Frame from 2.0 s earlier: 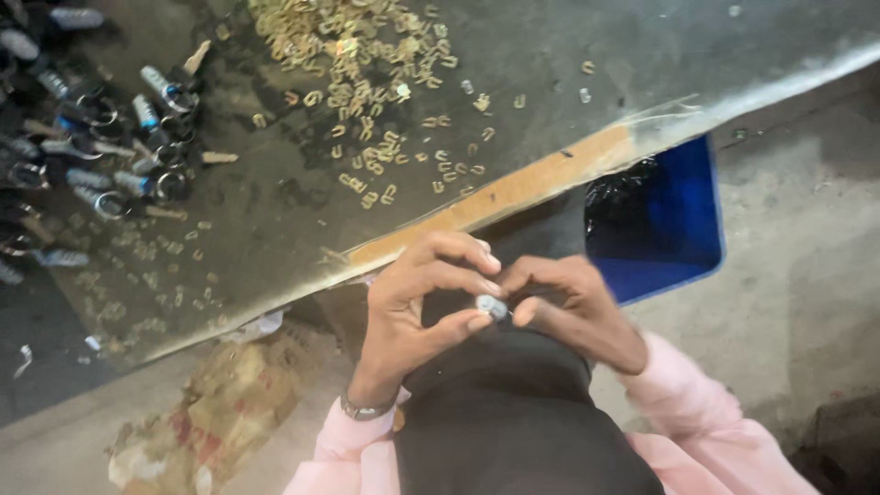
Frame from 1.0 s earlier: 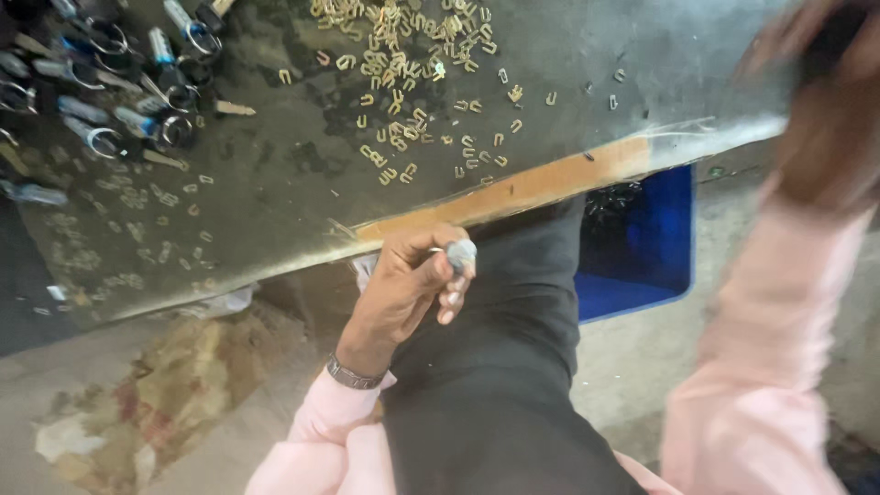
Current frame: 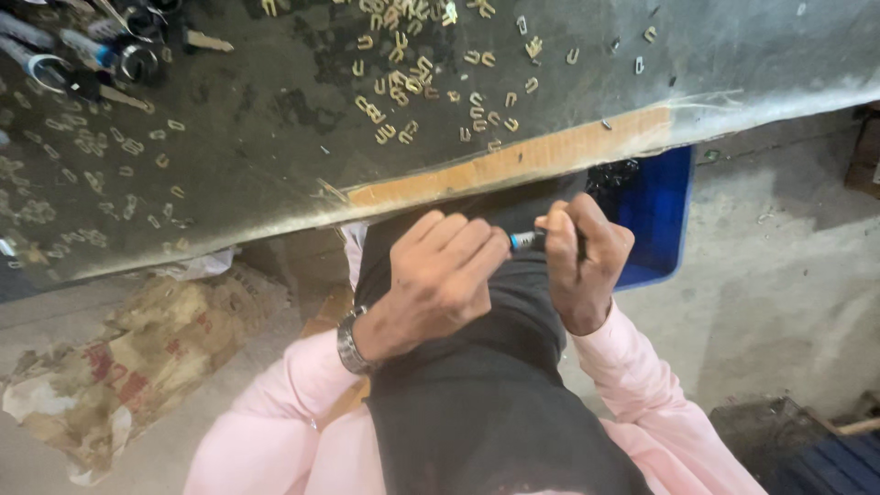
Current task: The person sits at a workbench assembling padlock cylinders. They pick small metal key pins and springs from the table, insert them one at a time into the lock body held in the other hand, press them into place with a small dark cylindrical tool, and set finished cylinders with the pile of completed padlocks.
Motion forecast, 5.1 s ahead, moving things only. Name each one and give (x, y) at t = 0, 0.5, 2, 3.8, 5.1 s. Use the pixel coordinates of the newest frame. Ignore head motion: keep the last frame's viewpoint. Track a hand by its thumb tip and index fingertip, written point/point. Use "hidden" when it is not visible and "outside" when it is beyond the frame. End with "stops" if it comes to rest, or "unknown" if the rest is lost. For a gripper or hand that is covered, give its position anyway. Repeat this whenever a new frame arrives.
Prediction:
silver lock core with keys: (520, 241) (487, 219) (452, 208) (448, 215) (504, 236)
black cylindrical lock housing: (547, 238) (546, 203) (568, 135) (507, 79) (507, 79)
left hand: (497, 252)/(498, 242) (467, 229)/(477, 245) (430, 223)/(442, 237) (429, 233)/(450, 230) (508, 252)/(511, 242)
right hand: (562, 209)/(558, 226) (576, 204)/(531, 183) (550, 129)/(582, 104) unknown

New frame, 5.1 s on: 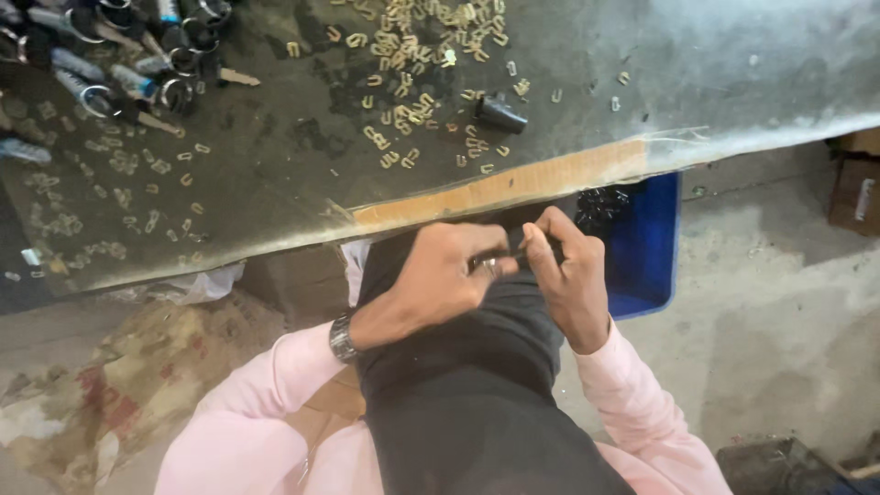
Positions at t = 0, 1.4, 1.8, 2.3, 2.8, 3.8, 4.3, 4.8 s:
black cylindrical lock housing: (500, 114) (484, 77) (551, 213) (577, 233) (535, 223) (518, 234) (510, 240) (510, 233)
small silver metal plate: hidden hidden (500, 92) (497, 140) (494, 191) (481, 207) (505, 241) hidden
left hand: (502, 271)/(505, 261) (466, 84)/(505, 47) (534, 205)/(525, 161) (493, 106)/(490, 93) (482, 202)/(477, 167) (465, 222)/(473, 202) (498, 252)/(503, 221) (508, 258)/(516, 197)
right hand: (530, 226)/(537, 247) (544, 230)/(550, 219) (570, 238)/(561, 164) (559, 238)/(577, 213) (515, 240)/(542, 205) (496, 252)/(527, 216) (493, 249)/(522, 216) (495, 243)/(523, 214)

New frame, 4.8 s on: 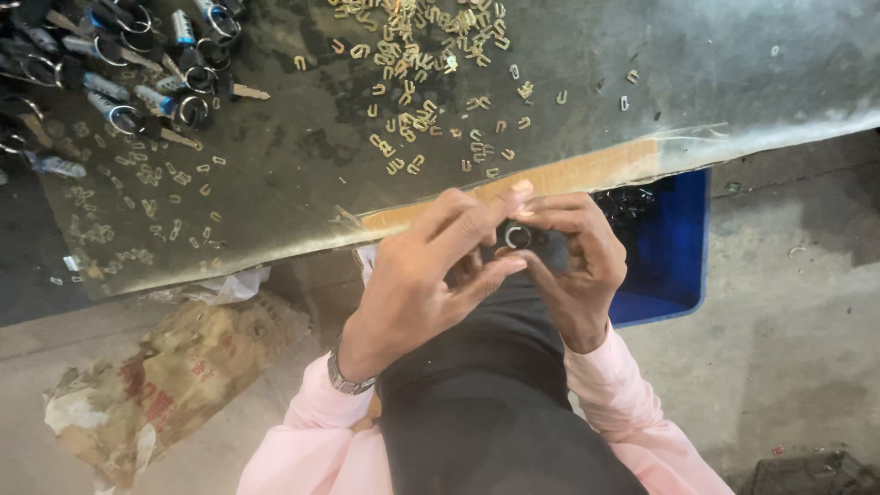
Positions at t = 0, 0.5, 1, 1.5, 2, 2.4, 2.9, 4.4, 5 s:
black cylindrical lock housing: (517, 237) (525, 154) (515, 163) (515, 163) (515, 163) (515, 163) (515, 163) (534, 202) (528, 260)
silver lock core with keys: (217, 16) (248, 59) (279, 101) (501, 298) (490, 251) (486, 242) (489, 255) (460, 237) (481, 262)
left hand: (514, 263)/(519, 201) (221, 86)/(181, 47) (263, 93)/(256, 91) (438, 247)/(426, 214) (400, 246)/(393, 241) (445, 250)/(440, 234) (454, 263)/(447, 243) (434, 251)/(464, 229) (469, 268)/(470, 258)
right hand: (504, 246)/(531, 217) (495, 173)/(522, 147) (464, 284)/(458, 245) (471, 323)/(474, 279) (503, 262)/(468, 247) (483, 257)/(492, 231) (478, 272)/(505, 253) (519, 211)/(556, 189) (559, 247)/(543, 244)

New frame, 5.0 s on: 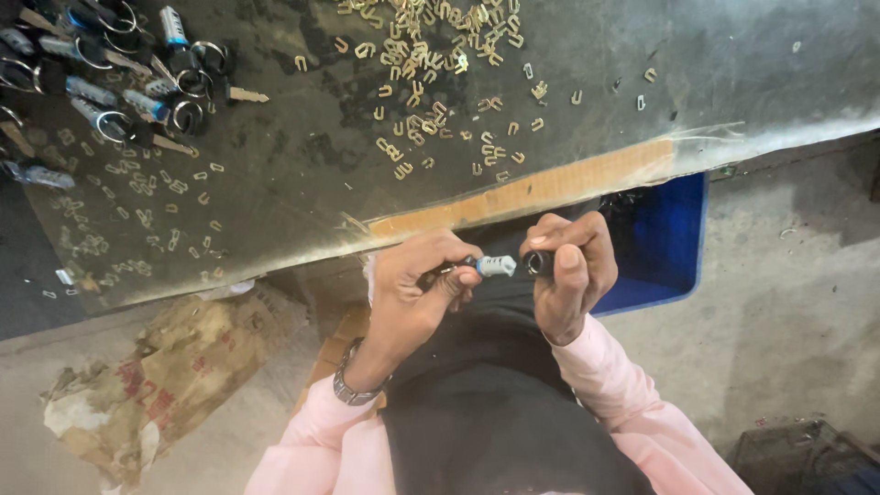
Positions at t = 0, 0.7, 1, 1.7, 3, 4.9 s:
black cylindrical lock housing: (539, 263) (531, 265) (590, 282) hidden hidden hidden
silver lock core with keys: (491, 265) (516, 268) (552, 283) hidden hidden hidden
silver lock core with keys: (173, 28) (173, 28) (173, 28) (231, 71) (527, 239) (462, 239)
left hand: (478, 271)/(479, 260) (493, 293)/(507, 276) (497, 295)/(501, 263) (228, 108)/(212, 93) (472, 240)/(468, 216) (442, 250)/(474, 195)
right hand: (571, 250)/(552, 244) (531, 236)/(531, 260) (609, 255)/(595, 269) (506, 273)/(483, 237) (531, 260)/(528, 219) outside

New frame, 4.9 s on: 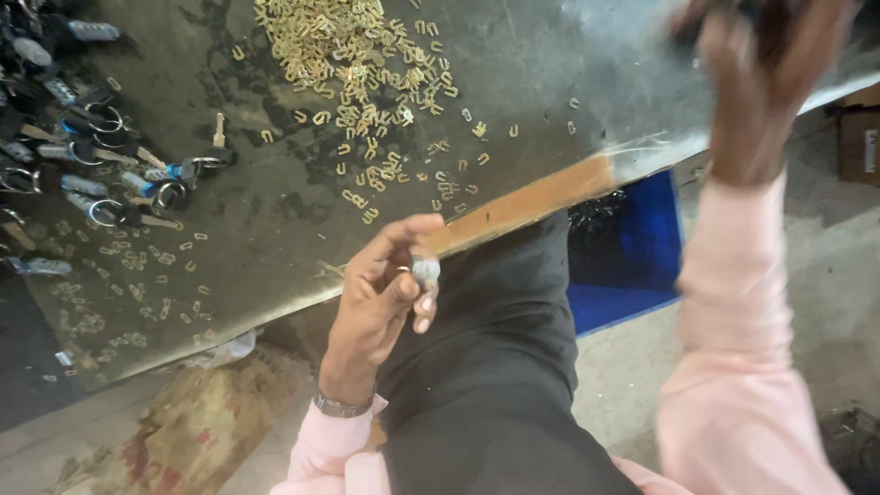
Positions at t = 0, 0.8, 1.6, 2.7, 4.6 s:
silver lock core with keys: (425, 271) (477, 272) hidden hidden hidden
silver lock core with keys: (166, 173) (166, 173) hidden (485, 269) (432, 296)
black cylindrical lock housing: (694, 25) (517, 265) hidden hidden hidden
left hand: (408, 284)/(433, 230) (461, 279)/(451, 268) (218, 177)/(193, 152) (410, 286)/(400, 282) (425, 302)/(443, 289)
right hand: outside (529, 243)/(529, 242) (595, 253)/(623, 246) (507, 278)/(472, 273) unknown

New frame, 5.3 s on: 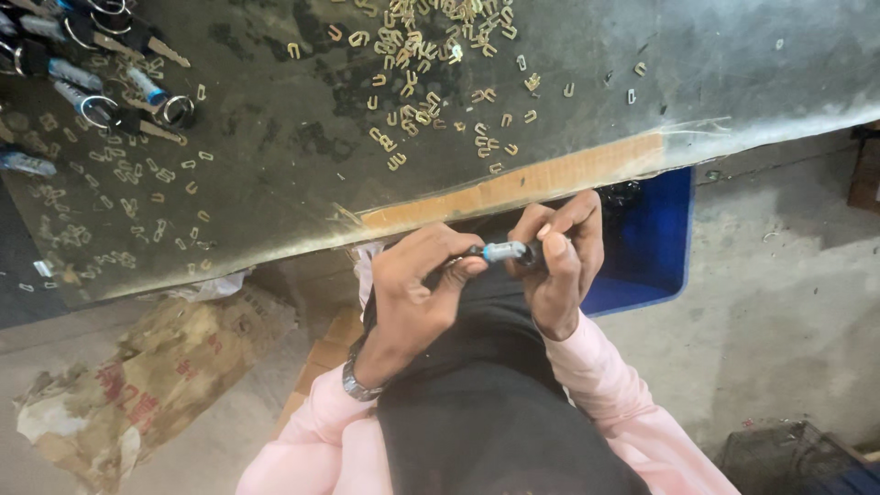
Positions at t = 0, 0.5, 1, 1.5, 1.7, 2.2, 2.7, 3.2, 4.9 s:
silver lock core with keys: (500, 252) (506, 278) (629, 256) hidden hidden hidden hidden hidden hidden
silver lock core with keys: (146, 87) (146, 87) (146, 87) (448, 218) (540, 234) (575, 262) (510, 243) (522, 242) (469, 197)
black cylindrical lock housing: (533, 254) (524, 272) (669, 251) hidden hidden hidden hidden hidden hidden
small brass U-shaped clip: hidden hidden hidden hidden (391, 157) (423, 229) (464, 237) (502, 238) hidden
left hand: (484, 261)/(474, 245) (496, 280)/(500, 272) (233, 134)/(190, 107) (369, 218)/(349, 193) (412, 208)/(381, 164) (420, 238)/(416, 229) (450, 243)/(447, 222) (489, 246)/(488, 225) (455, 201)/(483, 186)
right hand: (556, 232)/(557, 226) (523, 235)/(536, 255) (645, 236)/(650, 241) (506, 264)/(461, 215) (526, 246)/(489, 217) (574, 276)/(531, 234) (509, 264)/(489, 226) (524, 261)/(520, 245) outside

